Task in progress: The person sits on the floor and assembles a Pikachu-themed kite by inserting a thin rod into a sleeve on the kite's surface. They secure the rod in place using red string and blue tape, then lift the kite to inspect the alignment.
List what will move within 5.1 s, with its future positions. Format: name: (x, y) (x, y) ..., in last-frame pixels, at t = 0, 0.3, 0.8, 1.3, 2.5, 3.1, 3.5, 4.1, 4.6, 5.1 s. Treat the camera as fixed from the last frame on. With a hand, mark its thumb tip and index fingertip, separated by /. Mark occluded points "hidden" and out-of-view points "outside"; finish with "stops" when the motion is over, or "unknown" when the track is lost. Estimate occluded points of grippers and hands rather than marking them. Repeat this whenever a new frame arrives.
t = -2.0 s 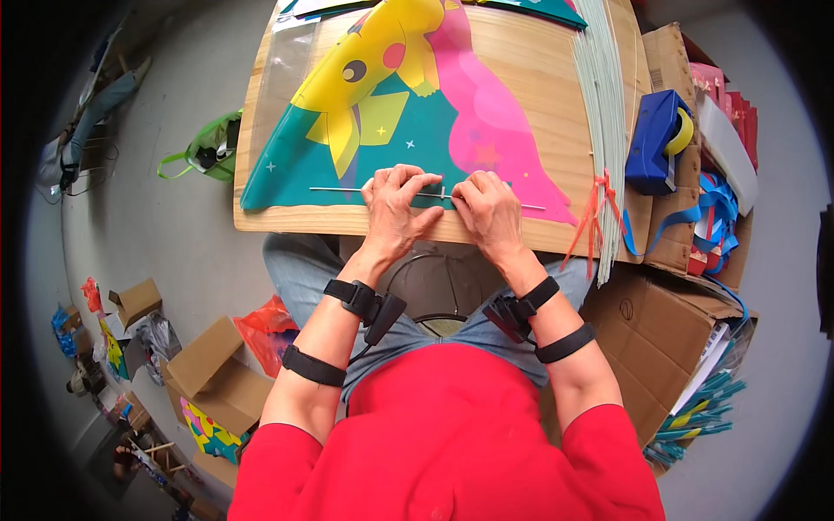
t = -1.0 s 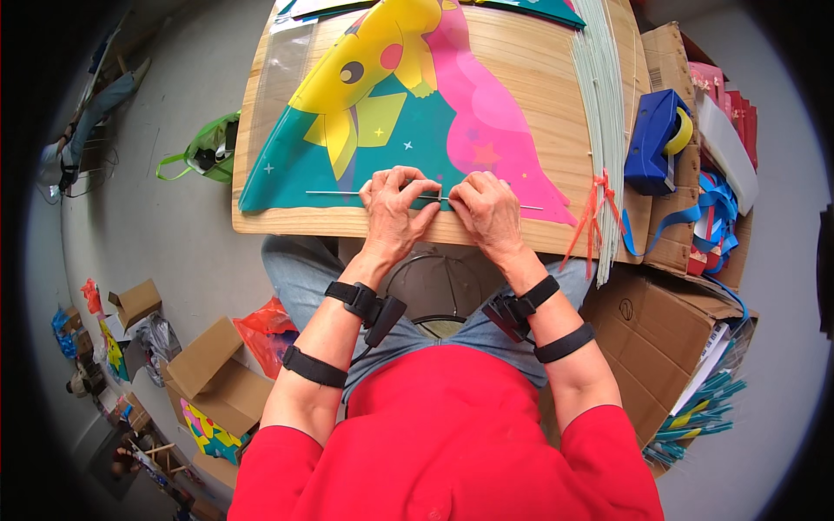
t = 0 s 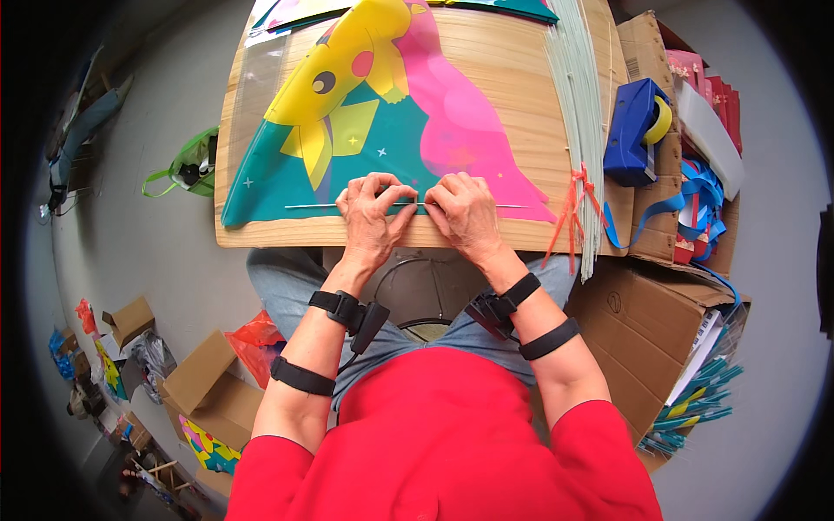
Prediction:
right hand: (428, 204)/(434, 203) (439, 203)/(445, 202) (445, 205)/(451, 203) stops

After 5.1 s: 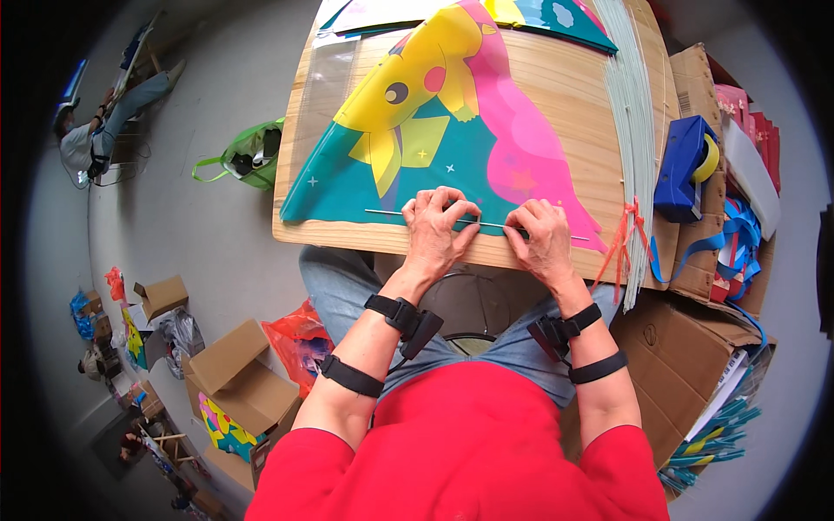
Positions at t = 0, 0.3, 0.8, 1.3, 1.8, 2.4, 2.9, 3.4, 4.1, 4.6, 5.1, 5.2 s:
right hand: (507, 228)/(514, 226) (507, 228)/(514, 226) (505, 228)/(511, 226) (505, 229)/(513, 226) (503, 229)/(510, 227) (504, 226)/(512, 223) (492, 219)/(499, 216) stops

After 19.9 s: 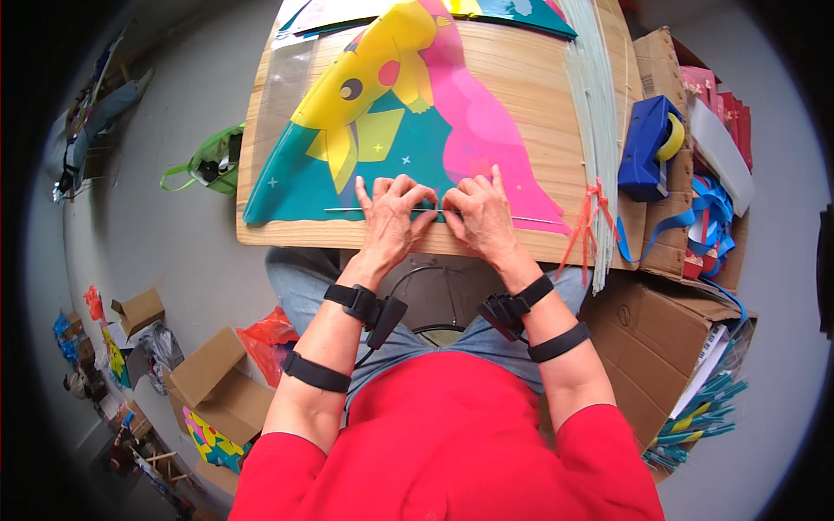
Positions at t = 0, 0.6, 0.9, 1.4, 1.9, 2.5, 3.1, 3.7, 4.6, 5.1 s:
left hand: (431, 217)/(433, 202) (426, 217)/(428, 204) (436, 217)/(435, 203) (439, 218)/(440, 200) (438, 216)/(438, 200) (426, 219)/(426, 202) (437, 219)/(436, 203) (430, 229)/(427, 197) (418, 282)/(419, 276) (395, 316)/(393, 308)
right hand: (447, 209)/(450, 207) (443, 211)/(445, 205) (450, 213)/(453, 207) (454, 212)/(458, 208) (454, 211)/(456, 207) (440, 214)/(444, 205) (454, 216)/(463, 202) (523, 303)/(530, 301) (526, 295)/(533, 297) (573, 273)/(577, 271)

